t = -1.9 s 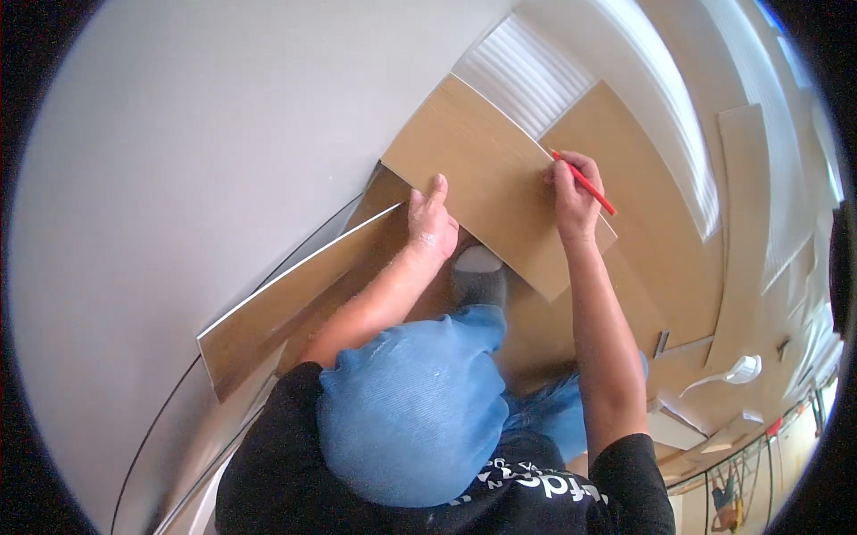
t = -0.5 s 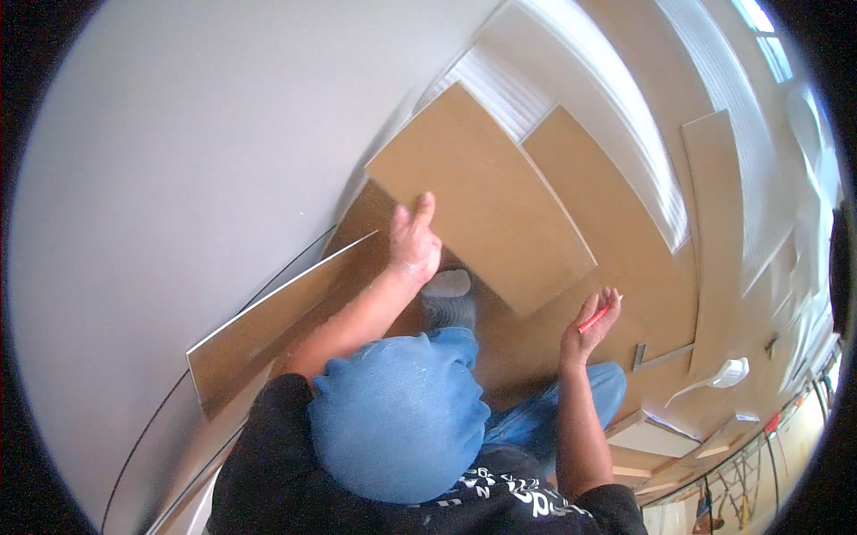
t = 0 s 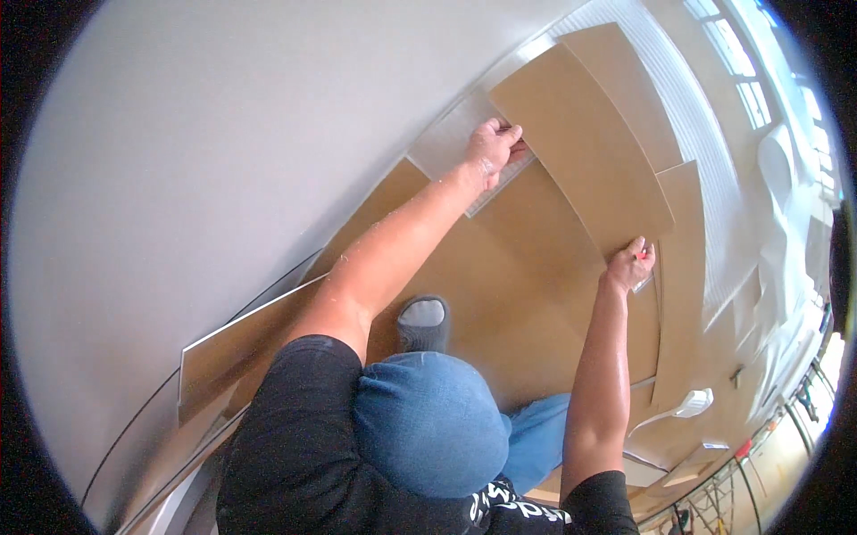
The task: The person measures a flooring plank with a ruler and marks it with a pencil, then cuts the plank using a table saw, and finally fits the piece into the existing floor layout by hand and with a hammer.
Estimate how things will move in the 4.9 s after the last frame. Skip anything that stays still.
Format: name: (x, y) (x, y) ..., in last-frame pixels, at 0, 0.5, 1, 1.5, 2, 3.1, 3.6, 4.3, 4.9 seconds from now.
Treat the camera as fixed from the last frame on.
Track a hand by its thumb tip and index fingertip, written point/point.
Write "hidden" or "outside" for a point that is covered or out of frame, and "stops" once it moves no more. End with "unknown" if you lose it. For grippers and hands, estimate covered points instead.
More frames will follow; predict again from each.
short wood-look flooring plank: (589, 147) (567, 134) (556, 130) (557, 136) (555, 139) (563, 143) (552, 216) (544, 257) (544, 257)
red pencil: (641, 251) (631, 231) (622, 230) (565, 181) (564, 183) (614, 346) (598, 392) (529, 350) (543, 330)
metal try square ruler: (643, 383) (643, 383) (643, 383) (643, 383) (643, 383) (643, 383) (627, 384) (581, 300) (546, 267)
left hand: (520, 125)/(521, 126) (508, 116)/(503, 122) (496, 117)/(491, 123) (499, 116)/(494, 123) (501, 116)/(492, 120) (502, 112)/(493, 115) (477, 219)/(480, 214) (493, 300)/(490, 292) (472, 295)/(484, 280)
right hand: (640, 239)/(646, 243) (627, 214)/(639, 222) (618, 196)/(624, 190) (544, 167)/(545, 166) (545, 167)/(547, 167) (617, 323)/(623, 315) (593, 391)/(606, 383) (529, 347)/(532, 329) (538, 320)/(551, 306)

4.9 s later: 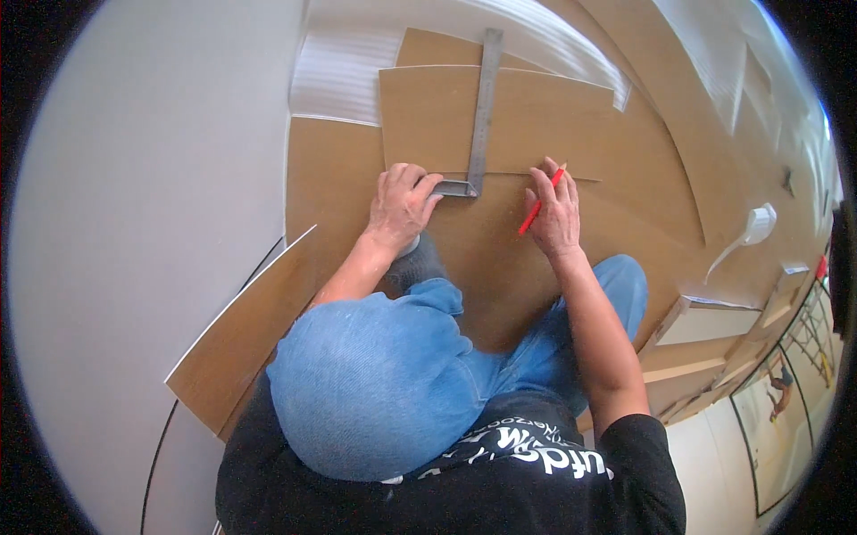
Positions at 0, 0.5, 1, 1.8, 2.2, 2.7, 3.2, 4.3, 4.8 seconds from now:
metal try square ruler: (482, 127) (479, 117) (480, 113) (478, 112) (478, 111) (479, 109) (480, 109) (479, 109) hidden
left hand: (438, 199)/(439, 177) (441, 192)/(440, 174) (458, 191)/(482, 141) (457, 194)/(480, 141) unknown
right hand: (530, 193)/(535, 171) (530, 194)/(529, 183) stops

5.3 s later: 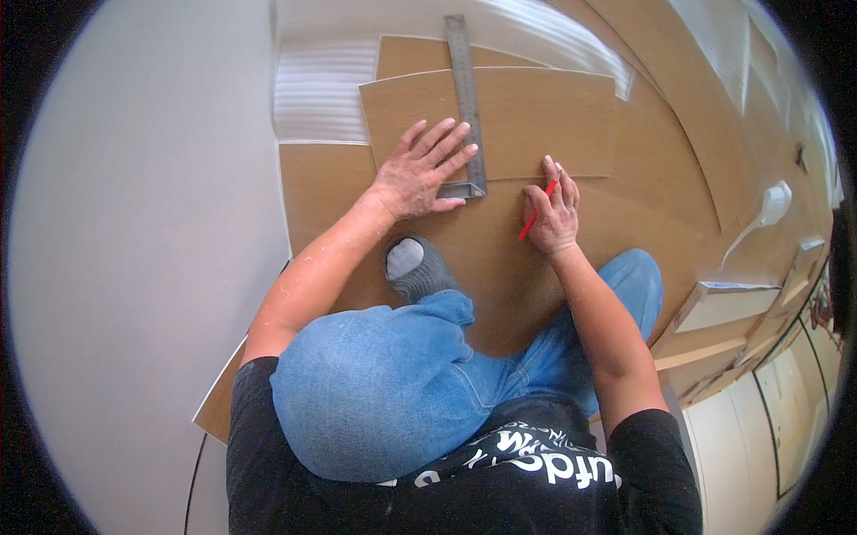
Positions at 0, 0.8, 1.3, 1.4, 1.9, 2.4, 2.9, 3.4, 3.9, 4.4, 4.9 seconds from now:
short wood-look flooring plank: (491, 123) (491, 123) (491, 123) (491, 123) (491, 123) (491, 123) (491, 123) (491, 123) (496, 123) (516, 131) (599, 95)
red pencil: (538, 209) (538, 207) (539, 206) (538, 207) (523, 154) (503, 104) (507, 193) (533, 213) (544, 188) (705, 269) (673, 300)
metal try square ruler: hidden (468, 115) (469, 115) (470, 114) (469, 114) (472, 113) (473, 114) (473, 112) (533, 167) (704, 263) (666, 284)
right hand: (530, 199)/(530, 189) (531, 197)/(532, 190) (530, 198)/(529, 187) (532, 197)/(530, 186) (508, 134)/(504, 110) (491, 96)/(488, 79) (500, 187)/(497, 170) (519, 209)/(515, 188) (532, 198)/(543, 174) (704, 263)/(718, 265) (674, 302)/(684, 298)

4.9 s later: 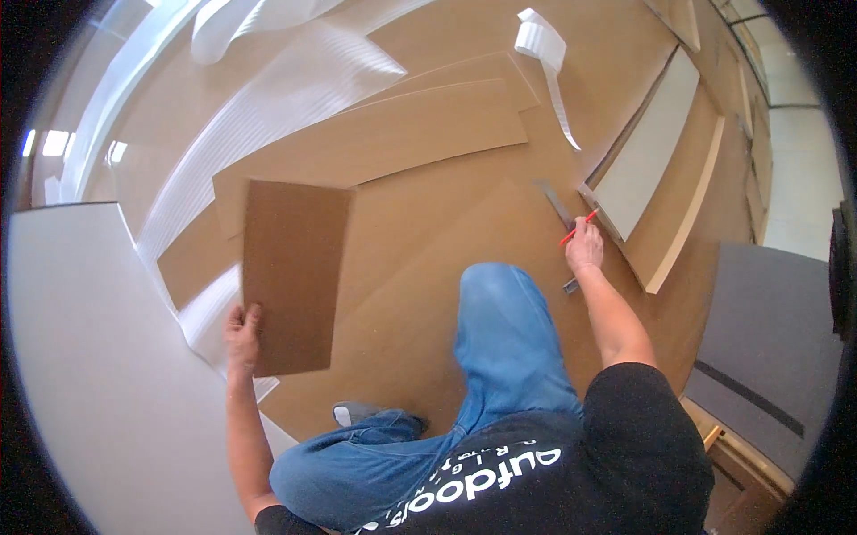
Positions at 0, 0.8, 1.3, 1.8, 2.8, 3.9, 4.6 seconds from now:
short wood-look flooring plank: (292, 276) (369, 154) (372, 159) (352, 174) (705, 104) (753, 422) (721, 478)
metal try square ruler: (565, 225) (571, 250) (571, 250) (571, 250) (571, 250) hidden hidden
pair of long wood-look flooring planks: (382, 138) (382, 138) (382, 138) (382, 138) (641, 48) (702, 390) (697, 456)
left hand: (257, 307)/(260, 308) (386, 174)/(398, 188) (347, 143)/(331, 120) (324, 150)/(315, 134) unknown
right hand: (577, 232)/(579, 218) (483, 173)/(481, 164) (475, 186)/(475, 172) (472, 185)/(473, 173) (824, 332)/(774, 269) outside outside

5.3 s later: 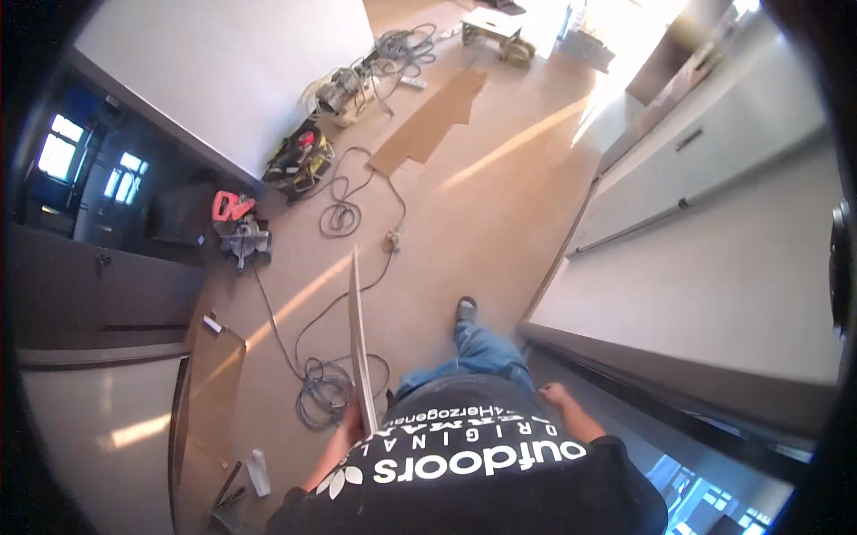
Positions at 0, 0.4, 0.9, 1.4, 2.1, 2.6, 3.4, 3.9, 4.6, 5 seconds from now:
short wood-look flooring plank: (366, 395) (359, 303) (353, 187) (390, 95) (407, 26) outside outside outside outside outside
pair of long wood-look flooring planks: (359, 341) (368, 263) (364, 171) (392, 97) (406, 40) (409, 6) outside outside outside outside
left hand: (356, 388)/(373, 399) (346, 302)/(367, 315) (345, 183)/(362, 198) (385, 87)/(403, 95) (402, 21)/(410, 29) outside outside outside outside outside
right hand: (537, 382)/(539, 386) (522, 226)/(522, 230) (524, 222)/(527, 230) (540, 82)/(541, 87) (529, 58)/(530, 62) (535, 34)/(533, 37) outside/(489, 5) (510, 6)/(509, 10) (501, 8)/(500, 13) (488, 28)/(485, 31)

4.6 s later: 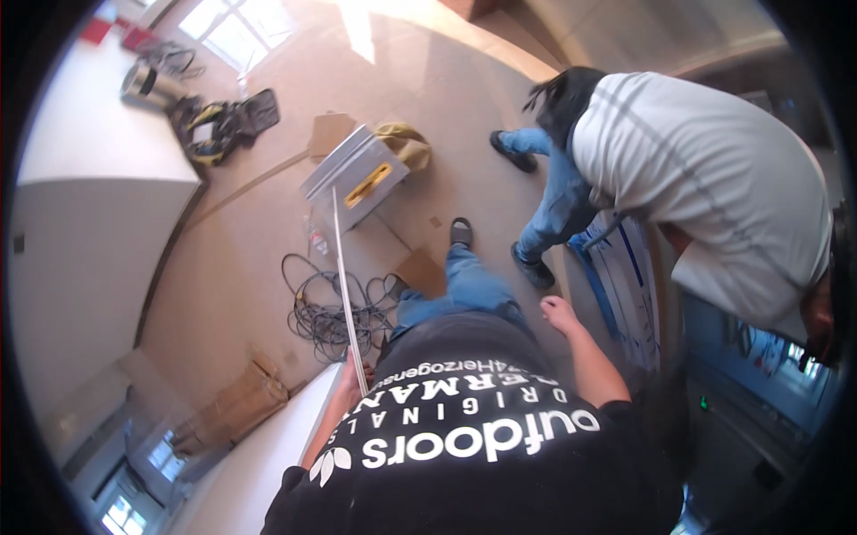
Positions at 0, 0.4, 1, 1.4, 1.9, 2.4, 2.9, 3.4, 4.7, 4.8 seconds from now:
short wood-look flooring plank: (356, 354) (374, 300) (403, 233) (419, 202) (480, 176) (490, 167) (469, 231) (456, 227) (448, 230) (456, 232)
pair of long wood-look flooring planks: (345, 294) (432, 208) (469, 118) (389, 33) (345, 64) (409, 162) (433, 256) (423, 244) (476, 176) (476, 176)
left hand: (346, 342)/(359, 363) (373, 290)/(384, 314) (396, 219)/(413, 242) (393, 175)/(423, 190) (393, 166)/(424, 170) (453, 210)/(469, 199) (470, 256)/(486, 245) (459, 242)/(470, 235) (462, 228)/(473, 233) (471, 233)/(479, 235)
right hand: (541, 302)/(540, 302) (546, 320)/(543, 320) (578, 287)/(572, 290) (575, 145)/(573, 151) (471, 30)/(469, 33) (462, 29)/(465, 22) (409, 21)/(419, 11) (286, 215)/(286, 212) (286, 218)/(289, 213) (292, 218)/(295, 214)

